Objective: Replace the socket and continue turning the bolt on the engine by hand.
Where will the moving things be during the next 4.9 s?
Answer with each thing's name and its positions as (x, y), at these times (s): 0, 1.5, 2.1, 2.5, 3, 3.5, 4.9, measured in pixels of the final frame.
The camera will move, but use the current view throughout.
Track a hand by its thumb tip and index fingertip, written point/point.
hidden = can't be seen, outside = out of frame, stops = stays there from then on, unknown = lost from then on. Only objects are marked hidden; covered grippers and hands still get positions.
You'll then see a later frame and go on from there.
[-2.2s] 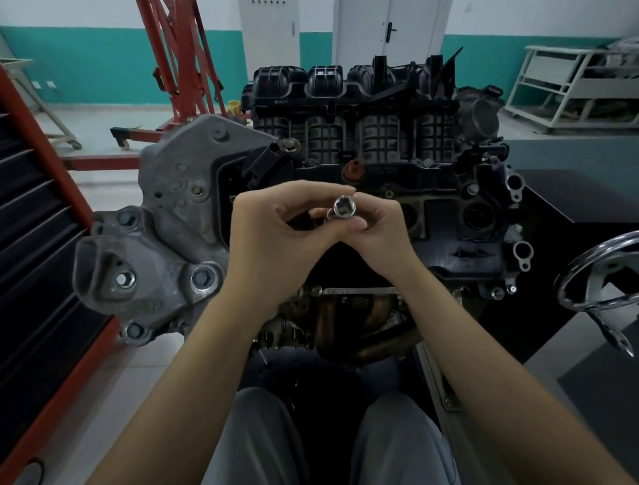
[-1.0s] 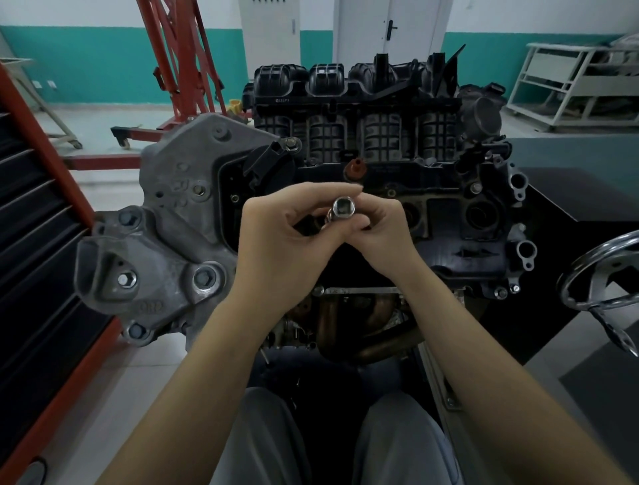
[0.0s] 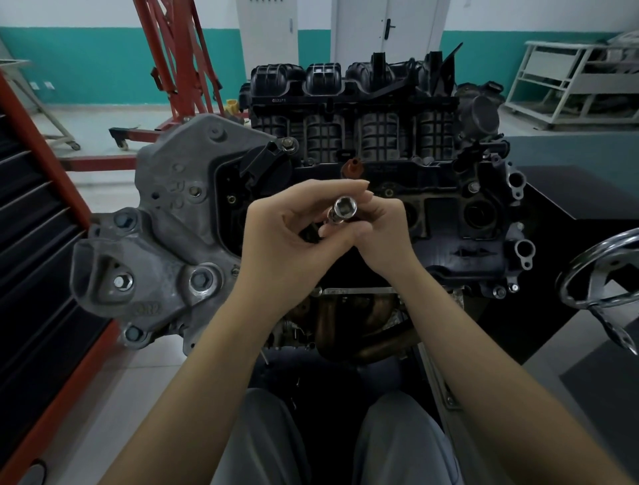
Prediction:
chrome extension bar with socket: (342, 209) (350, 212) (351, 216) (349, 215) (349, 216) (334, 212) (356, 214)
left hand: (362, 227)/(358, 179) (366, 225)/(366, 176) (379, 234)/(374, 191) (374, 235)/(372, 191) (370, 229)/(360, 188) (362, 222)/(359, 185) (365, 232)/(371, 183)

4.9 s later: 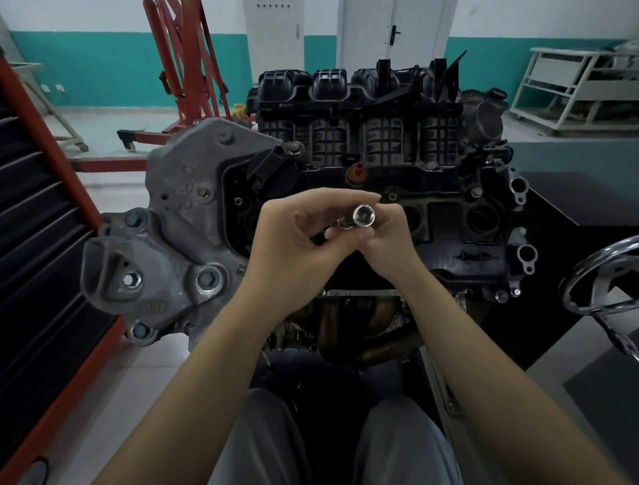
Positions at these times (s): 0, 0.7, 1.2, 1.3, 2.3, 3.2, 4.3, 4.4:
chrome extension bar with socket: (360, 217) (352, 213) (350, 214) (352, 215) (354, 219) (362, 212) (351, 219) (345, 212)
left hand: (369, 234)/(376, 187) (376, 223)/(373, 189) (368, 223)/(371, 179) (371, 228)/(377, 186) (376, 229)/(368, 194) (371, 227)/(369, 189) (376, 230)/(368, 189) (370, 222)/(362, 187)

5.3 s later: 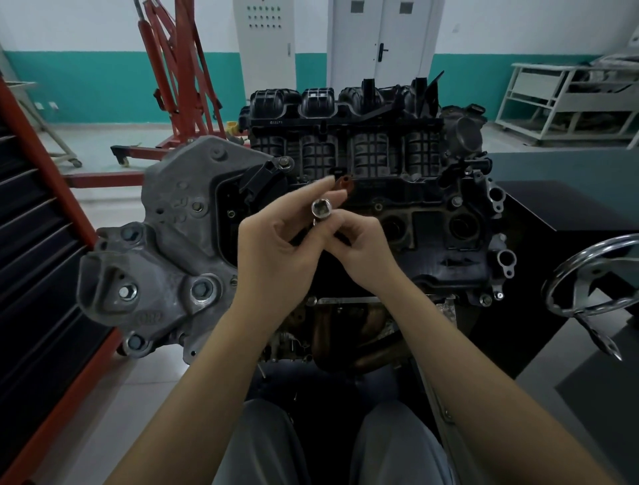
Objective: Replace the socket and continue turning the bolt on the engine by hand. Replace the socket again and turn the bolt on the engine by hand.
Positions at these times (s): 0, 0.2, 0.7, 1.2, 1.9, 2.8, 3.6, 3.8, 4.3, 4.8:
chrome extension bar with socket: (321, 210) (317, 216) (578, 357) hidden hidden hidden hidden hidden (316, 266) (406, 200)
left hand: (335, 219)/(329, 177) (337, 225)/(341, 195) outside unknown
right hand: (315, 233)/(310, 219) (312, 230)/(307, 211) (552, 274)/(544, 247) unknown

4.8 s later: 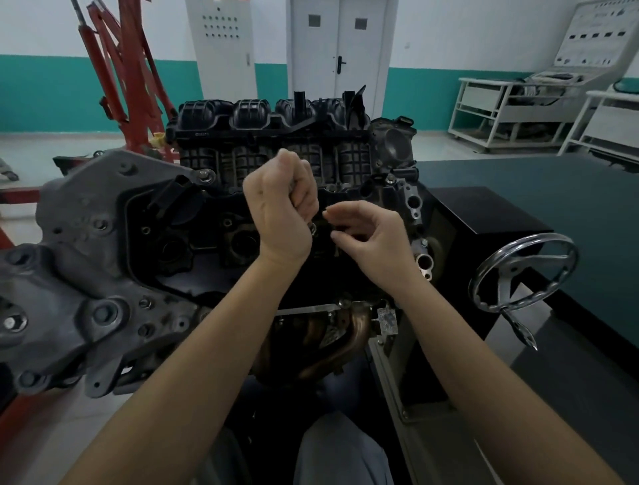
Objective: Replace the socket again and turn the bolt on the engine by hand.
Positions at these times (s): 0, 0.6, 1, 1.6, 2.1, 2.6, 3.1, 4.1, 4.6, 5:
chrome extension bar with socket: (303, 212) (327, 195) (337, 215) (329, 220) (328, 225) (326, 232) (331, 226) (334, 226) (333, 230) (328, 225)
left hand: (288, 151)/(299, 193) (337, 218)/(333, 199) (346, 233)/(345, 210) (335, 237)/(339, 205) (341, 243)/(340, 212) (344, 244)/(336, 217) (341, 240)/(347, 214) stops
right hand: (333, 232)/(328, 210) (309, 233)/(305, 218) (314, 244)/(313, 227) (315, 244)/(305, 229) (313, 244)/(306, 229) (313, 246)/(307, 229) (315, 246)/(304, 223) (315, 245)/(306, 227) stops

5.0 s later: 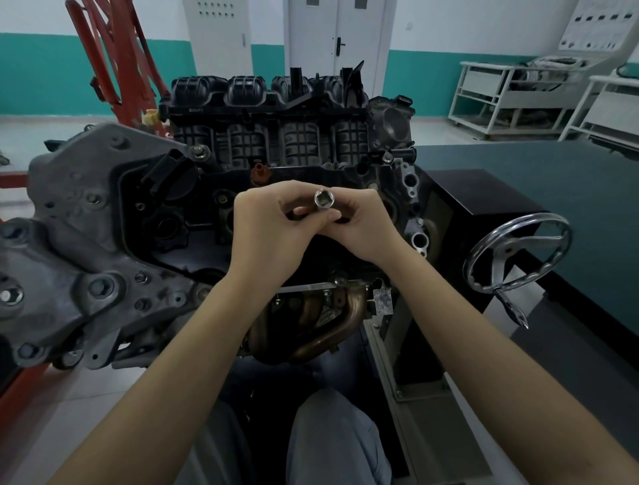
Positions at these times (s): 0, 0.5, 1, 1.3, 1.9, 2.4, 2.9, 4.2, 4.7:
chrome extension bar with socket: (323, 200) (331, 201) (326, 207) (329, 205) (329, 207) (331, 199) (335, 202) (340, 202) (341, 199)
left hand: (336, 214)/(339, 188) (331, 217)/(340, 187) (332, 223)/(336, 196) (332, 219)/(337, 193) (341, 222)/(334, 195) (337, 214)/(342, 187) (340, 219)/(346, 195) (345, 217)/(345, 187) (347, 213)/(353, 185)

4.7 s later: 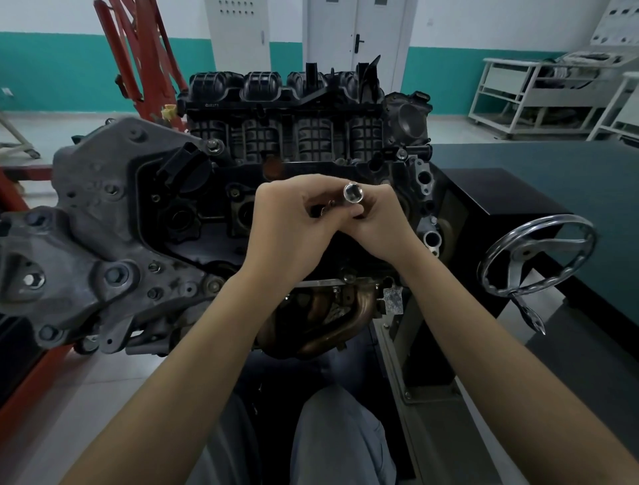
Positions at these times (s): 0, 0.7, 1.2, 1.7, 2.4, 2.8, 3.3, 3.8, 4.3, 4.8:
chrome extension bar with socket: (351, 194) (347, 200) (350, 195) (353, 202) (344, 203) (345, 198) (337, 193) (338, 194) (344, 198) (346, 199)
left hand: (357, 208)/(363, 180) (360, 214)/(354, 186) (354, 205)/(353, 181) (350, 215)/(358, 181) (353, 214)/(351, 189) (353, 211)/(352, 186) (347, 208)/(348, 181) (345, 207)/(347, 177) (349, 215)/(349, 183) (352, 213)/(348, 189)

